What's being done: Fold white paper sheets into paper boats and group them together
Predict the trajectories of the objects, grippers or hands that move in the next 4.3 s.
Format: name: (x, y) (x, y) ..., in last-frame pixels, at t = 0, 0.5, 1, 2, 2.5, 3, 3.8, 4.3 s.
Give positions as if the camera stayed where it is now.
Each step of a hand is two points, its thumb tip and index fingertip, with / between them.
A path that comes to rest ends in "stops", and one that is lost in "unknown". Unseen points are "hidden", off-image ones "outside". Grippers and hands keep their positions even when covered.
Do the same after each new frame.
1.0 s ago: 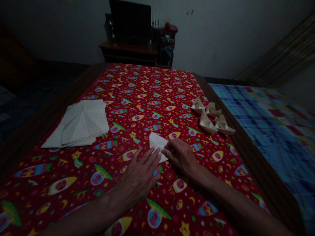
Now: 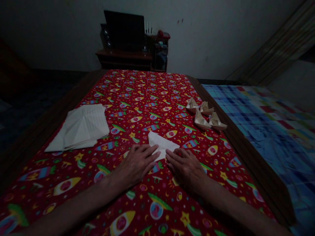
left hand: (155, 162)/(161, 154) (158, 147)/(162, 134) (151, 140)/(154, 126) (155, 145)/(158, 134) (155, 145)/(157, 133) (155, 145)/(156, 132) (155, 146)/(153, 136) (155, 141)/(152, 139)
right hand: (169, 163)/(164, 159) (168, 151)/(171, 145) (169, 151)/(174, 146) (169, 139)/(169, 137) (171, 141)/(170, 135) (170, 141)/(170, 134) (170, 141)/(169, 135) (166, 144)/(167, 135)

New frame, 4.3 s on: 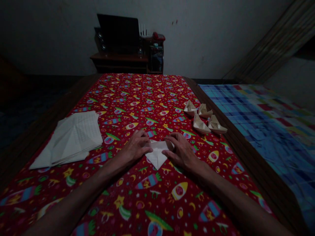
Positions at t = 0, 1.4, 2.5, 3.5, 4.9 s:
left hand: (152, 148)/(149, 147) (152, 171)/(163, 157) (149, 152)/(149, 146) (148, 163)/(149, 162) (158, 176)/(165, 158)
right hand: (164, 152)/(165, 142) (173, 165)/(162, 158) (167, 153)/(171, 145) (171, 161)/(168, 160) (170, 150)/(175, 154)

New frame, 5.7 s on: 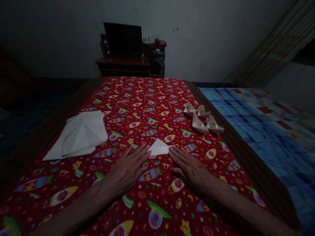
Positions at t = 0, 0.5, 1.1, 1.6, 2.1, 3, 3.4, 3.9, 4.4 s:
folded white paper: (159, 148) (156, 149) (154, 145) (155, 137) (156, 138) (160, 148) (162, 149) stops
left hand: (147, 168)/(153, 154) (145, 152)/(150, 149) (148, 150)/(147, 140) (158, 145)/(156, 148) (158, 145)/(156, 149) (152, 148)/(160, 144) (159, 156)/(162, 152) (157, 154)/(161, 149) (156, 153)/(162, 144)
right hand: (175, 169)/(168, 154) (160, 155)/(159, 156) (165, 150)/(162, 149) (163, 149)/(159, 149) (163, 149)/(159, 148) (169, 149)/(164, 144) (170, 151)/(166, 150) (170, 150)/(166, 145) (172, 152)/(164, 144)

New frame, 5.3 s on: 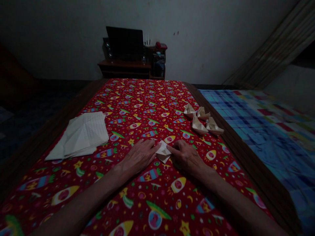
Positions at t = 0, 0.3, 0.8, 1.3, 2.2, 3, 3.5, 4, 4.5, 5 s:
left hand: (156, 154)/(161, 147) (155, 152)/(156, 154) (155, 152)/(156, 153) (155, 153)/(157, 155) (161, 158)/(163, 159) (156, 150)/(152, 153) (155, 150)/(152, 153) (157, 154)/(163, 147) (159, 166)/(164, 151) (150, 161)/(156, 153)
right hand: (172, 153)/(168, 149) (171, 153)/(170, 152) (173, 153)/(170, 152) (171, 156)/(168, 154) (168, 158)/(165, 156) (168, 147)/(171, 151) (168, 148)/(171, 151) (168, 148)/(172, 151) (171, 156)/(163, 151) (175, 160)/(169, 153)

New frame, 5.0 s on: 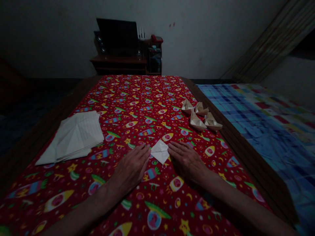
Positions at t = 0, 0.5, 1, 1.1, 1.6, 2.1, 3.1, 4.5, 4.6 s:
folded white paper: (160, 151) (157, 150) (157, 149) (157, 148) (156, 150) (163, 141) (155, 152) (150, 150) (150, 150)
left hand: (148, 160)/(153, 151) (146, 147)/(152, 142) (150, 147)/(152, 137) (152, 147)/(154, 137) (152, 143)/(154, 141) (150, 143)/(152, 132) (151, 153)/(155, 152) (149, 160)/(148, 161) (147, 159)/(146, 161)
right hand: (173, 158)/(166, 151) (162, 153)/(161, 151) (165, 149)/(164, 151) (164, 150)/(164, 151) (161, 156)/(160, 151) (166, 145)/(163, 150) (163, 159)/(156, 158) (157, 152)/(158, 152) (157, 150)/(158, 152)

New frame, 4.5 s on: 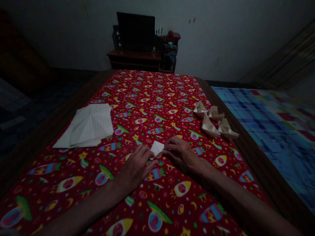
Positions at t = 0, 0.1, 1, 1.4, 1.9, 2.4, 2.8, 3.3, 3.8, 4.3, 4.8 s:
left hand: (155, 160)/(154, 160) (154, 158)/(152, 160) (152, 154)/(147, 157) (152, 154)/(152, 148) (153, 167)/(159, 152) (148, 164)/(154, 153) (160, 168)/(165, 153) (158, 167)/(161, 153) (151, 170)/(156, 156) (145, 157)/(153, 148) (156, 147)/(158, 132)
right hand: (164, 153)/(165, 153) (164, 151)/(164, 152) (163, 147)/(165, 149) (162, 146)/(165, 148) (163, 146)/(166, 149) (164, 145)/(166, 149) (170, 141)/(171, 144) (170, 164)/(166, 150) (165, 160)/(161, 153) (161, 154)/(160, 156) (161, 150)/(157, 149)

